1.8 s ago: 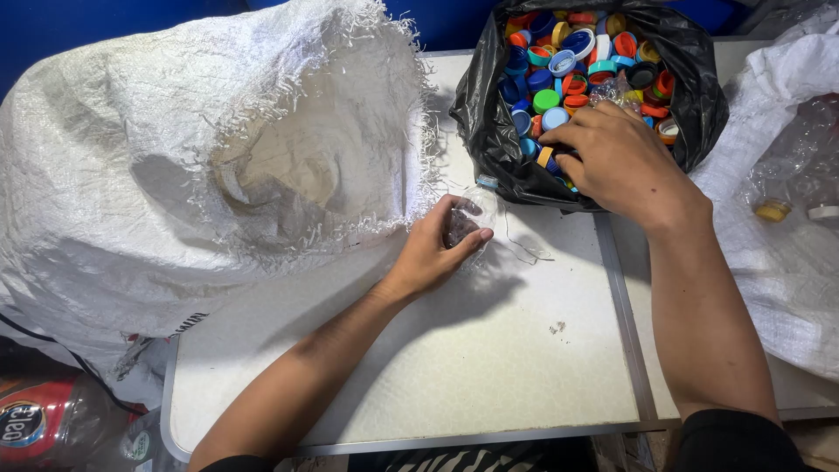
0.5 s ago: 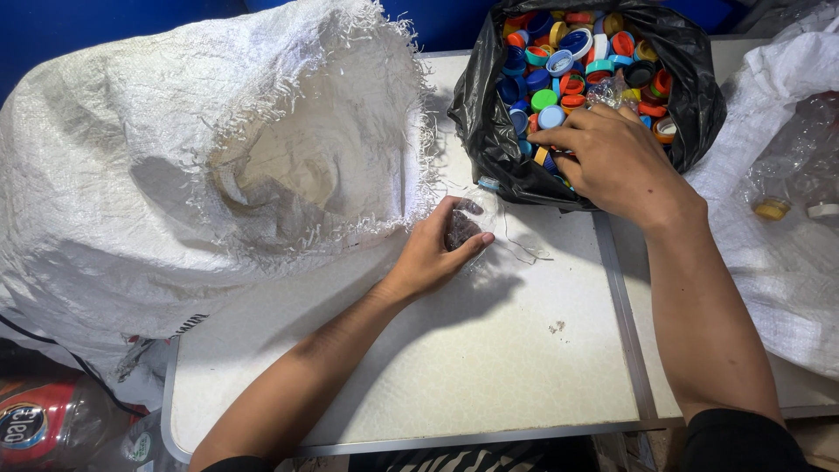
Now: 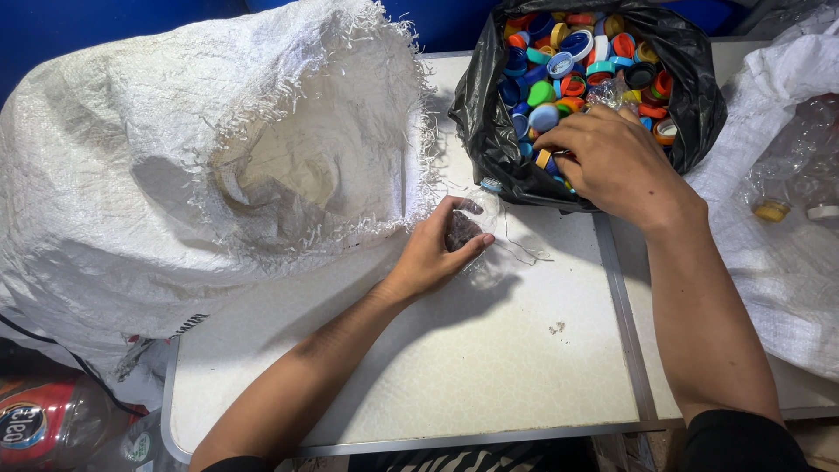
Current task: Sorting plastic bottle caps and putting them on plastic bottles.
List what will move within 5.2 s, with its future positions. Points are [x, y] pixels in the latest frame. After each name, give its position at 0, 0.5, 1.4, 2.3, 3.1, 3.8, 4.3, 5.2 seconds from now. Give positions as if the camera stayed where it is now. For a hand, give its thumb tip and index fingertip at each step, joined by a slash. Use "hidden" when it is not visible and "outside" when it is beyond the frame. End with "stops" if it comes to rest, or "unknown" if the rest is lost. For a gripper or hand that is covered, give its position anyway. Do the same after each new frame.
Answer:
small clear bottle with blue neck ring: [468, 222] [469, 221] [467, 222] [471, 219] [467, 219] [463, 218] [458, 217] [454, 212]
crumpled clear bottle: [608, 94] [608, 94] [608, 94] [608, 94] [608, 94] [608, 94] [608, 94] [586, 97]
pale orange cap: [543, 159] [545, 149] [587, 110] hidden hidden hidden hidden hidden
left hand: [490, 241]/[472, 210] [490, 239]/[474, 210] [487, 239]/[473, 213] [489, 234]/[475, 210] [485, 235]/[471, 208] [481, 235]/[468, 208] [474, 232]/[460, 202] [473, 228]/[462, 197]
right hand: [554, 161]/[543, 143] [550, 155]/[560, 136] [597, 108]/[601, 95] [547, 47]/[540, 32] [566, 93]/[563, 66] [552, 94]/[558, 62] [599, 93]/[604, 82] [619, 134]/[617, 108]

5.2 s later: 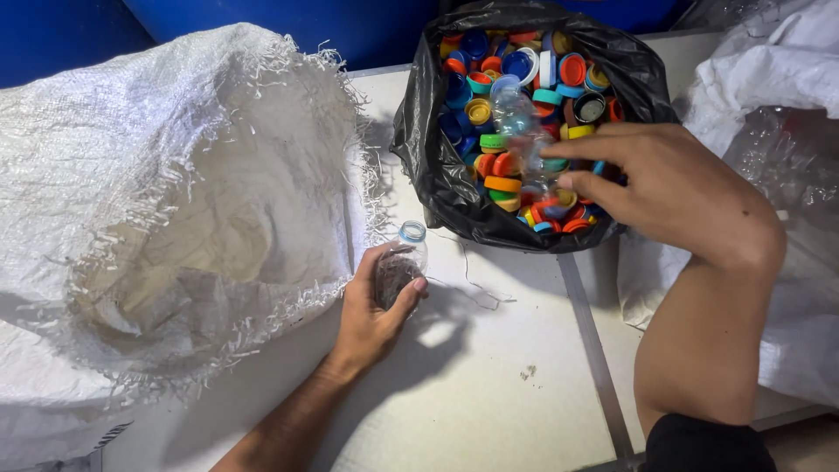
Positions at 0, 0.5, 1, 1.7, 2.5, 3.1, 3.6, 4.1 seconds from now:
small clear bottle with blue neck ring: [400, 266] [402, 267] [405, 262] [403, 265] [405, 267] [408, 273] [408, 284] [408, 290]
crumpled clear bottle: [528, 138] [565, 115] hidden hidden hidden hidden hidden hidden
small red cap: hidden hidden hidden hidden [525, 194] [455, 205] [430, 252] [440, 264]
left hand: [422, 284]/[407, 247] [425, 282]/[408, 246] [425, 280]/[409, 244] [424, 282]/[409, 248] [424, 283]/[409, 248] [428, 290]/[412, 251] [429, 298]/[416, 256] [430, 306]/[419, 265]
right hand: [567, 182]/[562, 149] [560, 154]/[576, 73] unknown

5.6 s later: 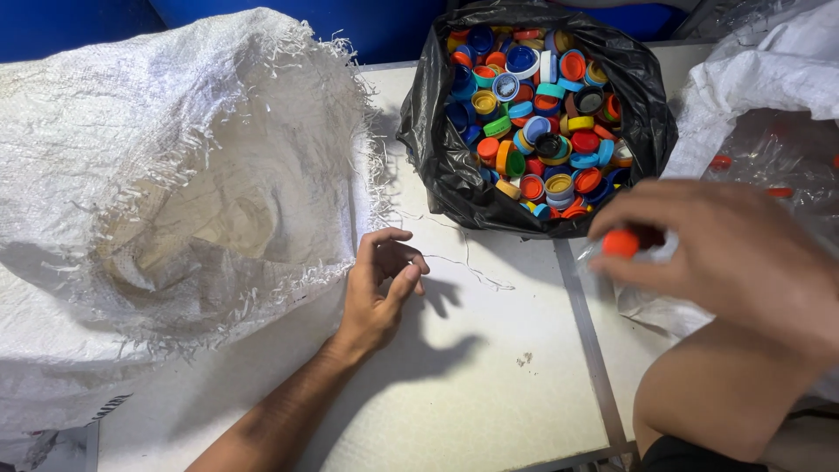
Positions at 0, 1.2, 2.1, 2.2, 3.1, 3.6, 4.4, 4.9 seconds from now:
small clear bottle with blue neck ring: [619, 262] [584, 269] hidden hidden hidden hidden hidden hidden
small red cap: [620, 244] [551, 253] hidden hidden hidden hidden hidden hidden
clear bottle with bright yellow neck ring: hidden hidden hidden hidden hidden [385, 249] [435, 265] [440, 266]
left hand: [416, 266]/[408, 238] [414, 264]/[403, 234] [407, 270]/[391, 235] [409, 270]/[395, 236] [404, 271]/[395, 252] [390, 260]/[385, 229] [439, 286]/[432, 261] [445, 289]/[436, 264]
right hand: [588, 260]/[601, 225] [591, 303]/[611, 249] unknown

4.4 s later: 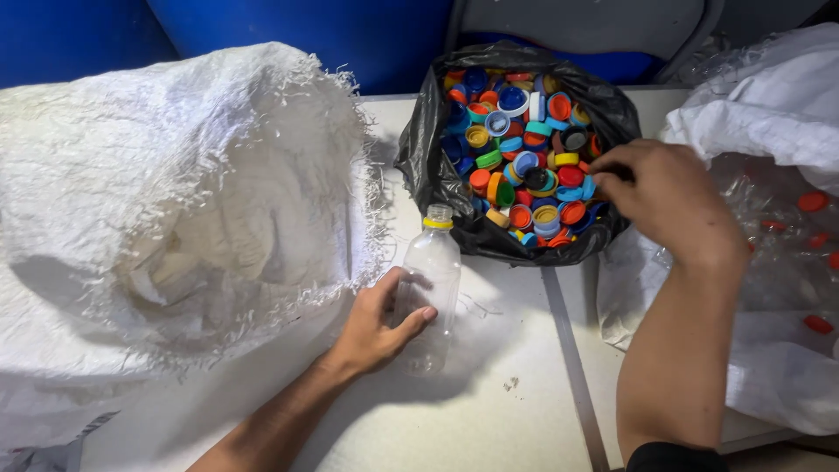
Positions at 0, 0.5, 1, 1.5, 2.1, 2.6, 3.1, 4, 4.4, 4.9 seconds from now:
clear bottle with bright yellow neck ring: [429, 291] [436, 289] [430, 277] [425, 288] [432, 291] [430, 290] [438, 305] [440, 299] [442, 305] [450, 292]
yellow cap with red print: [566, 159] [567, 154] [519, 190] [465, 225] [475, 236] [472, 231] [487, 262] [470, 260] [487, 265] [487, 244]
left hand: [432, 312]/[426, 288] [438, 315]/[429, 290] [431, 311]/[423, 259] [432, 321]/[428, 268] [435, 328]/[428, 272] [433, 322]/[430, 273] [442, 339]/[438, 290] [439, 336]/[430, 287] [441, 339]/[432, 296] [443, 329]/[429, 297]
right hand: [598, 180]/[598, 164] [571, 160]/[573, 140] [526, 198]/[527, 164] [471, 234]/[455, 209] [470, 256]/[501, 232] [481, 252]/[478, 194] [462, 255]/[468, 228] [479, 289]/[453, 239] [483, 281]/[474, 248] [471, 252]/[478, 234]

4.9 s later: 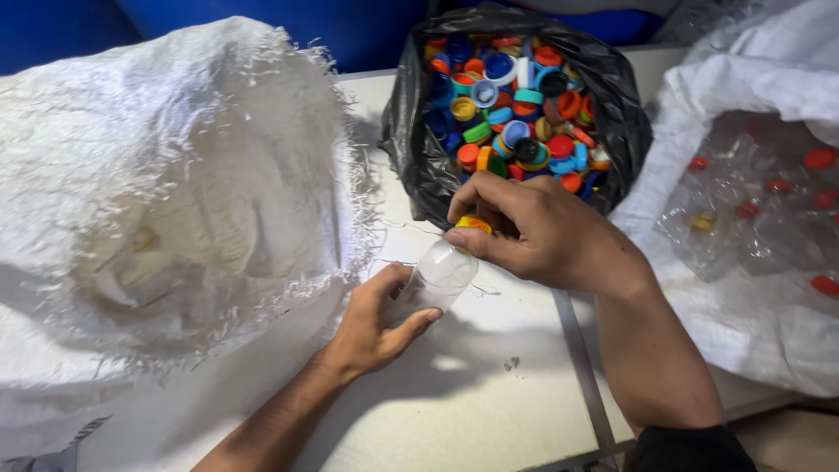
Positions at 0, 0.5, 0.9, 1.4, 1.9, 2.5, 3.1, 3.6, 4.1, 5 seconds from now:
clear bottle with bright yellow neck ring: [437, 279] [730, 214] [770, 196] [702, 223] [689, 260] stops
yellow cap with red print: [473, 227] [815, 174] [831, 157] [711, 193] [694, 230] stops
clear bottle with thin amber neck ring: hidden hidden hidden hidden hidden hidden hidden hidden [231, 186] [427, 276]
left hand: [436, 317]/[420, 284] [424, 309]/[417, 251] [425, 305]/[415, 248] [431, 303]/[420, 248] [432, 291]/[429, 280] [427, 286]/[423, 249] [417, 260]/[403, 221] [426, 260]/[412, 223] [440, 315]/[436, 304] [441, 326]/[410, 259]
right hand: [458, 236]/[465, 217] [764, 186]/[799, 168] [796, 164]/[838, 140] [708, 195]/[708, 181] [488, 275]/[477, 230] [209, 257]/[208, 240] [209, 249]/[197, 231] [184, 224]/[165, 198] [212, 200]/[254, 174] [446, 289]/[444, 233]

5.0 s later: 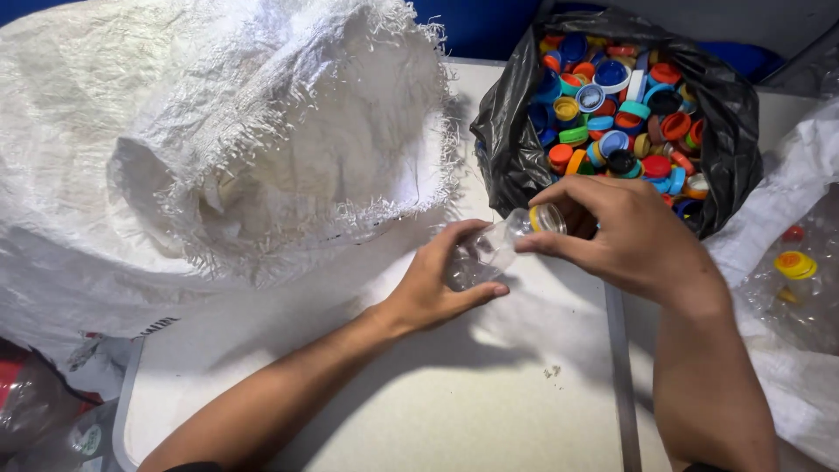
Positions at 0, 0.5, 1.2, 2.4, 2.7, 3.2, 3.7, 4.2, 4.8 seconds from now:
clear bottle with thin amber neck ring: [501, 243] [474, 240] [479, 244] stops
left hand: [504, 294]/[486, 225] [488, 256]/[481, 234] [490, 264]/[485, 236] [492, 269]/[486, 242] stops
right hand: [521, 255]/[528, 204] [586, 159]/[606, 132] [597, 170]/[605, 148] [572, 187]/[570, 160] [560, 198]/[558, 165] [562, 199]/[562, 165] [568, 196]/[564, 165] [573, 195]/[572, 161] [579, 186]/[576, 157]

